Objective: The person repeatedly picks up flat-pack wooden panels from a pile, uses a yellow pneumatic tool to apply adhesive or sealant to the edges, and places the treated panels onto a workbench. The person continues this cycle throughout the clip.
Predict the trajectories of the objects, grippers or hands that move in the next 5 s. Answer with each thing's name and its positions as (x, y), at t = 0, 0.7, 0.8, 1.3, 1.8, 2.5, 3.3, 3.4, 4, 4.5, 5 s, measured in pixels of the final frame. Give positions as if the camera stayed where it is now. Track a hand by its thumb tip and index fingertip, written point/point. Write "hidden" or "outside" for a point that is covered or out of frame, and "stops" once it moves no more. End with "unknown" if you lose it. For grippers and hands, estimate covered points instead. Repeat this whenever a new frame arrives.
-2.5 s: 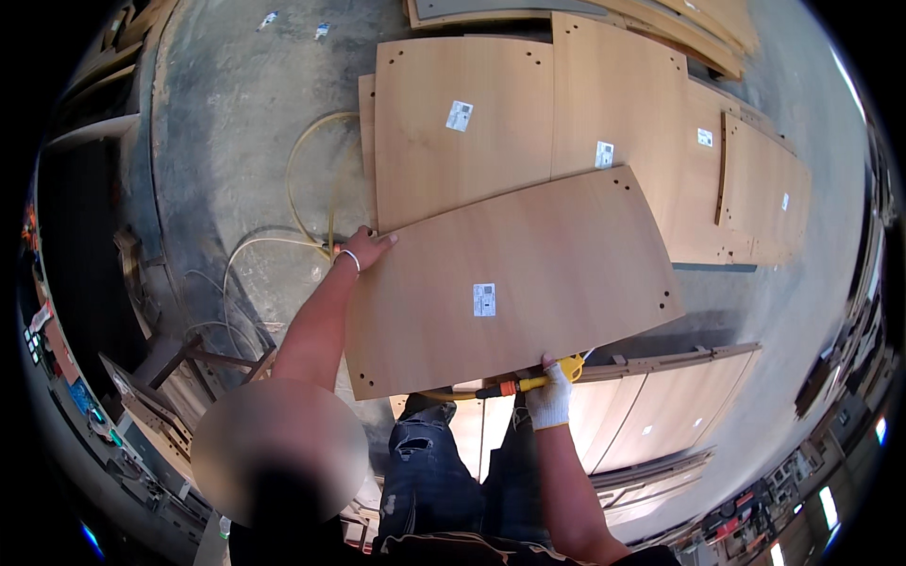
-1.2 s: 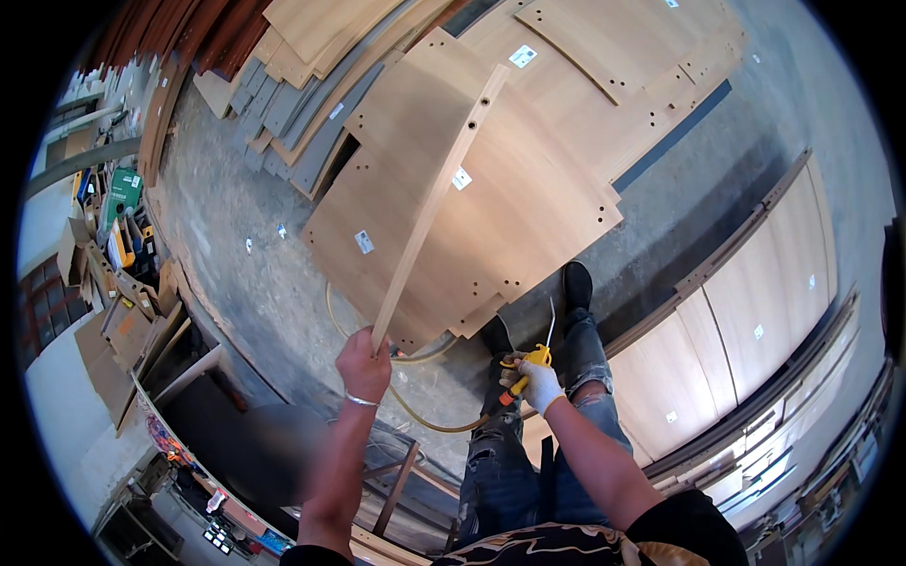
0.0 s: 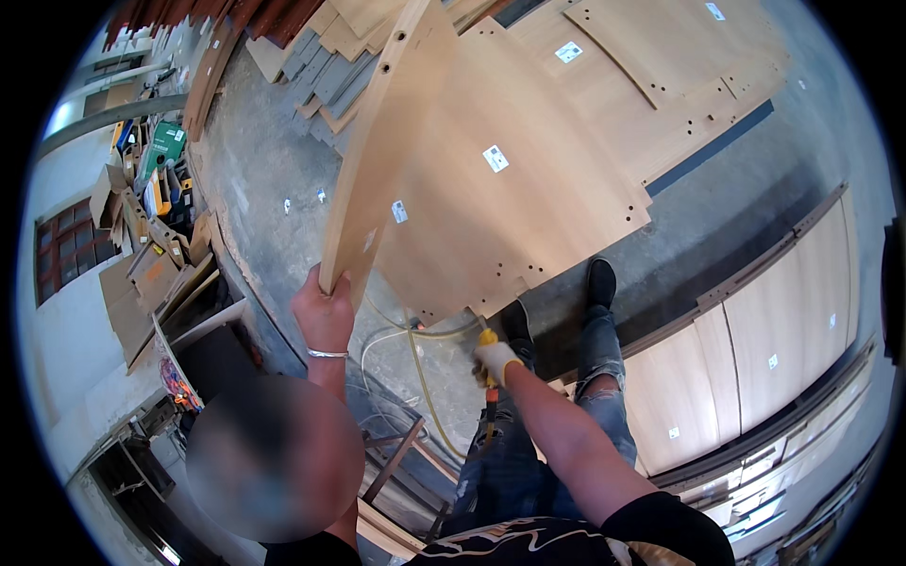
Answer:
light wooden panel with white label: (379, 149) (306, 153) (260, 163) (276, 259) (261, 234) (272, 215) (296, 303) (294, 302) (297, 322) (301, 334) (326, 368)
yellow pneumatic air gun: (488, 344) (535, 340) (533, 342) (521, 337) (476, 339) (440, 323) (499, 352) (486, 358) (448, 266) (443, 287) (461, 294)
left hand: (343, 278)/(333, 268) (321, 279)/(309, 271) (304, 289)/(292, 280) (310, 330)/(294, 323) (303, 318)/(279, 307) (320, 297)/(301, 285) (297, 293)/(293, 267) (304, 289)/(301, 267) (302, 274)/(294, 258) (310, 281)/(310, 270) (328, 359)/(325, 350)
right hand: (475, 351)/(477, 357) (519, 344)/(514, 344) (517, 346)/(513, 346) (505, 343)/(503, 342) (470, 341)/(472, 346) (428, 333)/(428, 339) (479, 360)/(478, 365) (470, 367)/(471, 372) (435, 277)/(436, 289) (430, 300)/(432, 304) (454, 314)/(453, 318)

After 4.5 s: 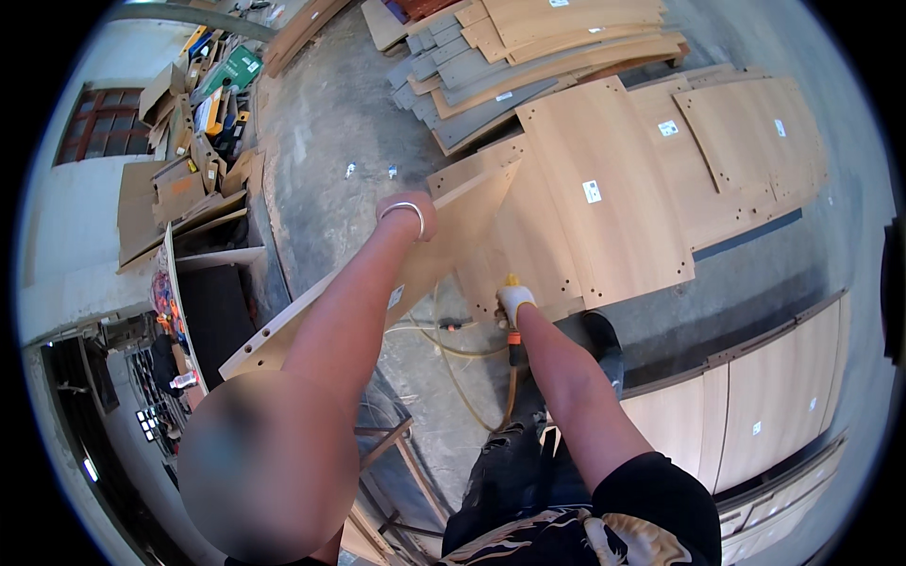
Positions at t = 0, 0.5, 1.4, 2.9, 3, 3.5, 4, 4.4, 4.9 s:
light wooden panel with white label: (401, 273) (404, 320) (288, 481) (315, 507) (313, 507) (312, 493) stops
yellow pneumatic air gun: (511, 286) (532, 295) (463, 279) (485, 342) (511, 361) (612, 373) (643, 318) (682, 293) (703, 302)
left hand: (420, 229)/(417, 221) (392, 315)/(388, 307) (308, 445)/(304, 446) (364, 525)/(370, 525) (365, 509)/(370, 508) (384, 419)/(389, 418) (524, 398)/(526, 391) (569, 323)/(565, 327) (598, 316)/(594, 320)
right hand: (495, 294)/(496, 299) (518, 311)/(517, 315) (450, 298)/(453, 297) (467, 348)/(474, 350) (490, 359)/(494, 365) (599, 361)/(592, 370) (630, 324)/(631, 332) (668, 294)/(662, 298) (691, 297)/(688, 299)

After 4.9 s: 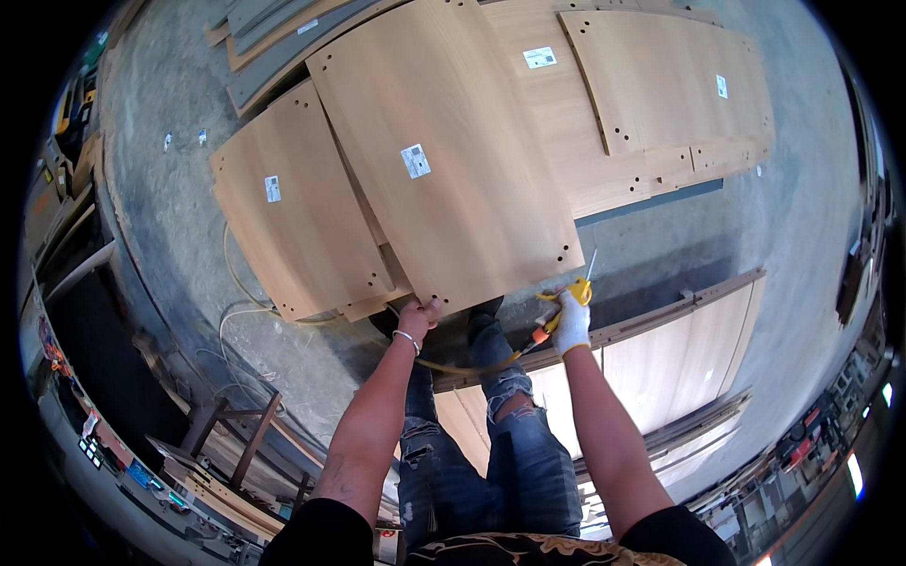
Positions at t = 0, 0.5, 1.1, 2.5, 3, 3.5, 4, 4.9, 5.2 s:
light wooden panel with white label: (439, 156) (401, 183) (321, 215) (351, 209) (349, 220) (298, 316) (327, 283) (357, 365) (235, 395)
yellow pneumatic air gun: (578, 294) (561, 289) (474, 296) (474, 330) (515, 323) (640, 370) (570, 444) outside (133, 454)
left hand: (437, 298)/(435, 299) (402, 344)/(399, 336) (336, 314)/(331, 308) (385, 244)/(375, 248) (355, 258)/(351, 248) (337, 343)/(343, 316) (357, 330)/(373, 312) (352, 385)/(321, 345) (224, 496)/(237, 554)
right hand: (561, 287)/(558, 288) (539, 291)/(544, 292) (455, 307)/(459, 308) (454, 329)/(456, 330) (496, 321)/(499, 315) (581, 370)/(608, 306) (464, 417)/(491, 325) (436, 542)/(466, 499) (154, 440)/(149, 409)

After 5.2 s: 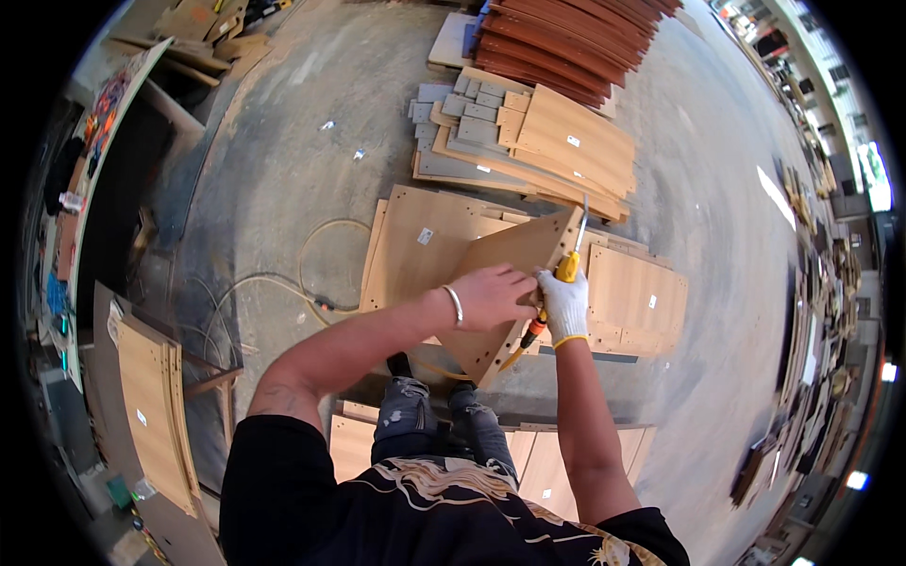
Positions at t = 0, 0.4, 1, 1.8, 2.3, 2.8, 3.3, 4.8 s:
light wooden panel with white label: (503, 290) (507, 297) (503, 325) (401, 250) (436, 241) (437, 234) (440, 238) (403, 247)
yellow pneumatic air gun: (568, 267) (567, 278) (590, 357) (472, 336) (451, 342) (462, 344) (467, 325) (451, 341)
left hand: (502, 307)/(542, 307) (470, 248)/(498, 223) (439, 288)/(444, 276) (347, 283)/(337, 276) (405, 255)/(401, 245) (389, 257)/(387, 248) (389, 260)/(388, 250) (355, 250)/(354, 232)
right hand: (541, 271)/(550, 266) (546, 280)/(557, 277) (572, 363)/(576, 343) (467, 339)/(467, 346) (448, 347)/(448, 352) (459, 345)/(460, 348) (464, 326)/(465, 329) (450, 344)/(449, 345)

